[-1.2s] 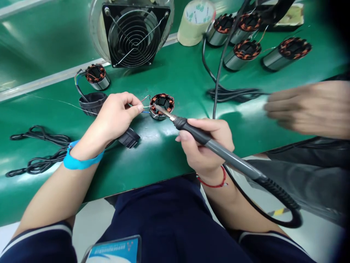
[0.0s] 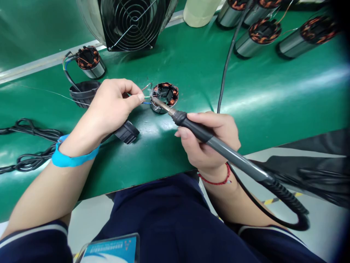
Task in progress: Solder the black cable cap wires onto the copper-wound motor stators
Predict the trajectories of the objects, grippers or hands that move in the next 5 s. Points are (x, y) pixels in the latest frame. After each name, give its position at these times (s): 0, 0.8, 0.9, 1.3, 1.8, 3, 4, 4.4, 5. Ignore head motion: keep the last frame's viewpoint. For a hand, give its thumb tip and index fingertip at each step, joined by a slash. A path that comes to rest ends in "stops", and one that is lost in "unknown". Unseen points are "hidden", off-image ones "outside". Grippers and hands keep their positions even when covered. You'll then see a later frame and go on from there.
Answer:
grey soldering iron: (221, 148) (184, 108) (182, 108) (171, 111) (181, 112) (242, 162) (236, 158) (237, 155) (185, 96)
thin silver solder wire: (85, 104) (80, 102) (80, 102) (76, 103) (72, 100) (86, 100) (87, 100) (88, 100) (80, 98)
left hand: (143, 97)/(141, 103) (142, 97)/(141, 102) (141, 97)/(141, 102) (141, 97)/(142, 102) (145, 102)/(151, 103) (143, 100)/(143, 105) stops
right hand: (181, 130)/(189, 117) (162, 101)/(162, 73) (162, 102)/(161, 76) (154, 103)/(153, 78) (157, 98)/(156, 67) (191, 134)/(196, 123) (185, 134)/(192, 121) (188, 133)/(196, 117) (158, 102)/(153, 75)

